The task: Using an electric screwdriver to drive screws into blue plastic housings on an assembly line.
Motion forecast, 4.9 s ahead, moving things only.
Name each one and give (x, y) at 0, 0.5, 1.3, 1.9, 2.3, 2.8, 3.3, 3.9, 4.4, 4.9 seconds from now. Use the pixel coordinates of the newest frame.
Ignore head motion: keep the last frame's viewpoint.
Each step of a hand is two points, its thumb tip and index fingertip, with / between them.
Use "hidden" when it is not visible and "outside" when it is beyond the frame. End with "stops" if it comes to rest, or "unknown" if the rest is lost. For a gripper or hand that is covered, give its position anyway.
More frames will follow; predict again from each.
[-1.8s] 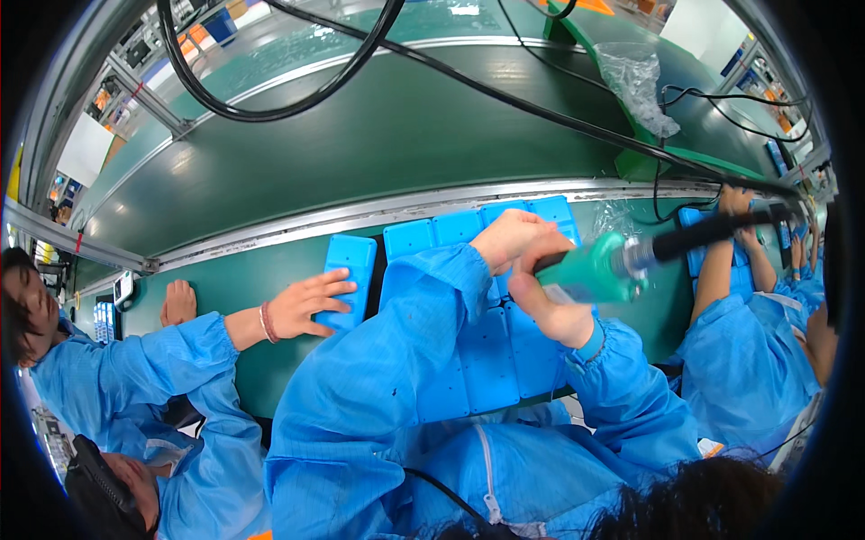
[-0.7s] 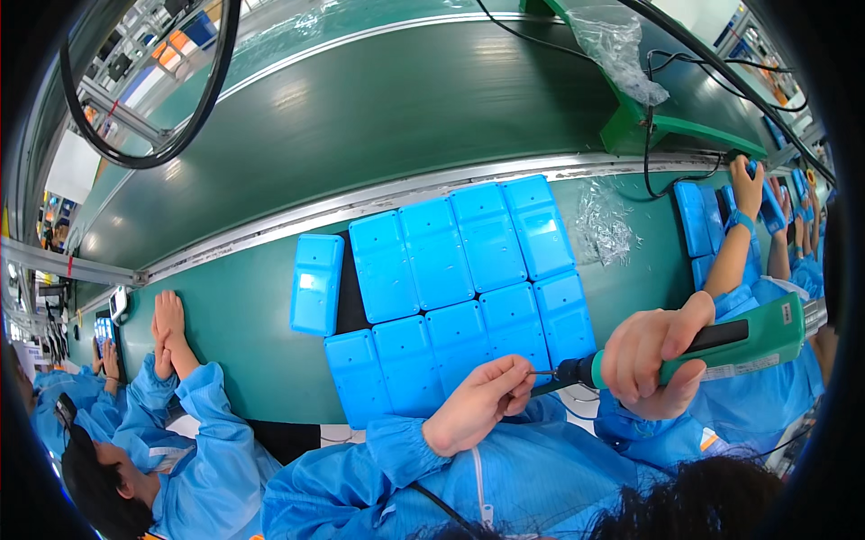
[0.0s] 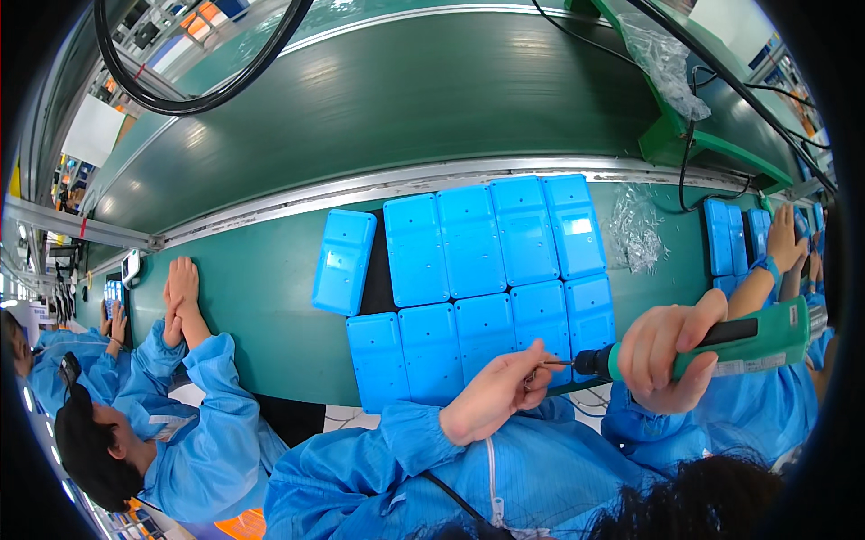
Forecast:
green electric screwdriver: (723, 344) (711, 267) (702, 270) (698, 269) (688, 268) (677, 264) (750, 270) (747, 288) (729, 283) (691, 280)
left hand: (541, 351)/(553, 374) (491, 352)/(509, 366) (527, 243)/(520, 264) (563, 225)/(567, 236) (563, 218)/(566, 237) (556, 206)/(551, 235) (552, 285)/(553, 273) (558, 298)/(559, 287) (531, 245)/(540, 241) (532, 234)/(537, 248)
right hand: (717, 365)/(693, 333) (671, 257)/(663, 243) (645, 258)/(647, 246) (640, 258)/(640, 246) (622, 258)/(628, 245) (601, 256)/(616, 245) (725, 269)/(702, 244) (698, 287)/(684, 259) (677, 272)/(670, 253) (617, 267)/(629, 253)

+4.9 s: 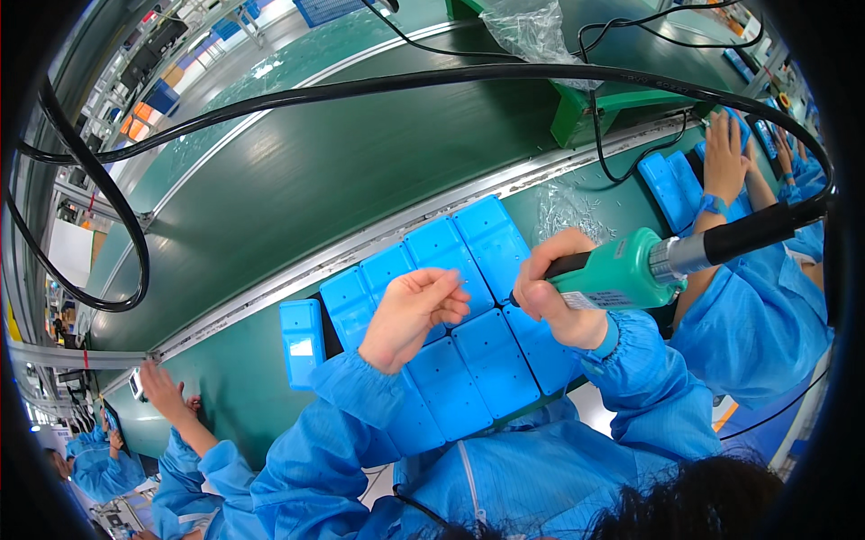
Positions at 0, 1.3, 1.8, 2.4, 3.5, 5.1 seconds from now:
green electric screwdriver: (611, 274) (611, 278) (597, 277) (601, 281) (599, 271) (710, 243)
left hand: (451, 274)/(464, 283) (503, 224)/(497, 246) (512, 240)/(512, 256) (515, 234)/(515, 251) (515, 231)/(515, 249) (502, 280)/(507, 294)
right hand: (517, 293)/(532, 271) (523, 301)/(534, 273) (512, 298)/(526, 273) (507, 312)/(520, 283) (515, 310)/(526, 275) (629, 261)/(619, 239)

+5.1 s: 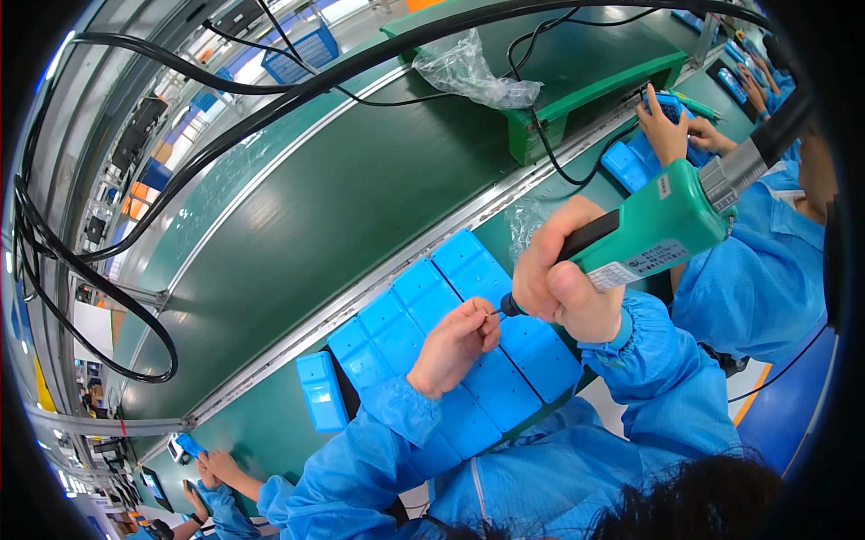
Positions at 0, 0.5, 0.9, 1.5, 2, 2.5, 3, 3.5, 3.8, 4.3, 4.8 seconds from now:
green electric screwdriver: (642, 236) (639, 233) (633, 252) (612, 251) (606, 273) (603, 261) (579, 267) (533, 213) (536, 289) (376, 409) (336, 439)
left hand: (482, 307)/(490, 319) (484, 308)/(494, 329) (481, 308)/(497, 303) (505, 274)/(513, 280) (502, 271)/(510, 276) (490, 270)/(494, 273) (382, 425)/(394, 450) (391, 446)/(399, 455) (419, 432)/(432, 440) (405, 436)/(419, 448) (398, 442)/(413, 452)
right hand: (551, 278)/(549, 257) (553, 273)/(548, 251) (548, 274)/(556, 258) (532, 275)/(542, 260) (520, 297)/(534, 276) (530, 294)/(541, 272) (487, 283)/(500, 267) (471, 225)/(485, 213) (492, 282)/(490, 279) (351, 423)/(366, 408) (321, 454)/(338, 437)

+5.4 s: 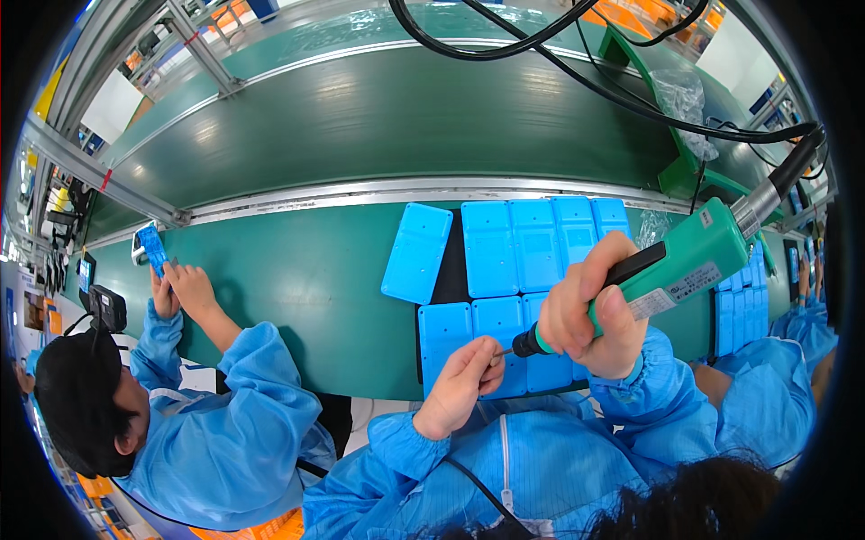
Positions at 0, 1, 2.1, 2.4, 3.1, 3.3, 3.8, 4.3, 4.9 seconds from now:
green electric screwdriver: (660, 277) (581, 248) (541, 261) (597, 276) (570, 309) (564, 297) (559, 306) (509, 258) (492, 250)
left hand: (490, 340)/(495, 364) (445, 364)/(464, 370) (470, 357)/(474, 362) (466, 359)/(455, 360) (458, 354)/(453, 350) (461, 356)/(452, 352) (458, 353)/(450, 349) (448, 354)/(470, 345) (474, 339)/(490, 352)
right hand: (611, 294)/(593, 285) (513, 259)/(516, 252) (458, 295)/(474, 279) (544, 301)/(529, 282) (491, 350)/(493, 317) (503, 334)/(496, 310) (477, 349)/(486, 317) (419, 290)/(435, 271) (404, 292)/(421, 272)

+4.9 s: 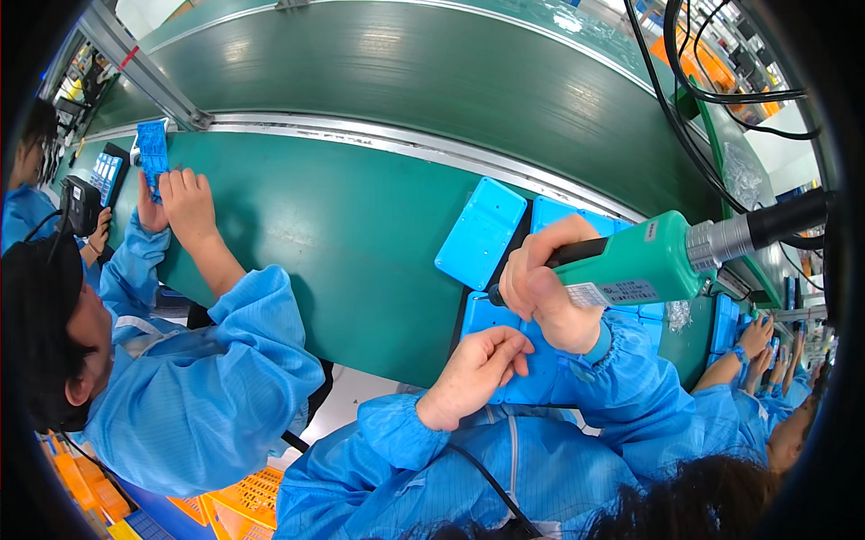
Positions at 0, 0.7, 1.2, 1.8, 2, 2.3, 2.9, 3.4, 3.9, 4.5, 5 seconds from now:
green electric screwdriver: (624, 266) (576, 257) (620, 285) (524, 262) (694, 207) (742, 285) (730, 312) (730, 320) (735, 335) (729, 353) (731, 338)
blue plastic housing: (535, 370) (535, 370) (535, 370) (535, 370) (535, 370) (535, 370) (535, 370) (537, 347) (527, 323) stops
left hand: (519, 340)/(529, 356) (539, 359)/(537, 353) (544, 364)/(541, 352) (530, 344)/(522, 331) (498, 336)/(497, 338) (414, 238)/(416, 261) (456, 408)/(448, 425) (521, 410)/(513, 425) (533, 419)/(537, 418) (538, 377)/(539, 364) (538, 369)/(543, 353)
right hand: (517, 282)/(531, 262) (469, 277)/(494, 264) (520, 292)/(534, 275) (474, 289)/(483, 239) (618, 220)/(608, 207) (729, 263)/(715, 260) (727, 297)/(708, 304) (724, 306)/(704, 310) (730, 327)/(706, 326) (713, 364)/(684, 348) (713, 350)/(685, 332)

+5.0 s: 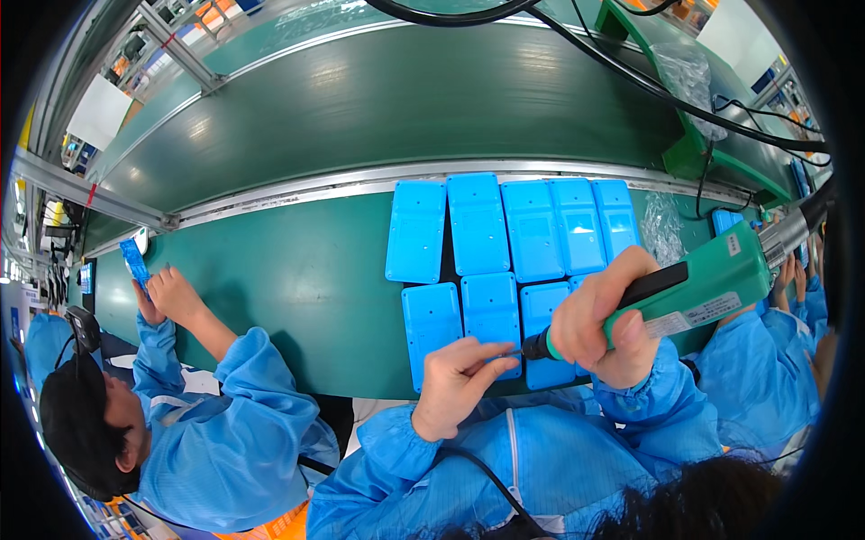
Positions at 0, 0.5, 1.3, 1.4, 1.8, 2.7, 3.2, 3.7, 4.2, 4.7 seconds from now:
green electric screwdriver: (676, 294) (657, 220) (616, 252) (619, 247) (596, 260) (694, 249) (656, 221) (584, 209) (552, 227) (544, 217)
left hand: (501, 361)/(503, 344) (488, 348)/(509, 335) (523, 320)/(543, 321) (524, 318)/(545, 329) (505, 313)/(496, 347) (489, 324)/(493, 354) (501, 332)/(528, 330) (520, 346)/(540, 338) (526, 330)/(539, 318) (523, 327)/(536, 318)
right hand: (639, 321)/(607, 300) (606, 219)/(598, 214) (511, 271)/(530, 247) (514, 268)/(533, 245) (501, 282)/(525, 254) (663, 271)/(627, 262) (587, 238)/(575, 227) (488, 237)/(500, 229) (441, 267)/(462, 250) (450, 259)/(470, 242)

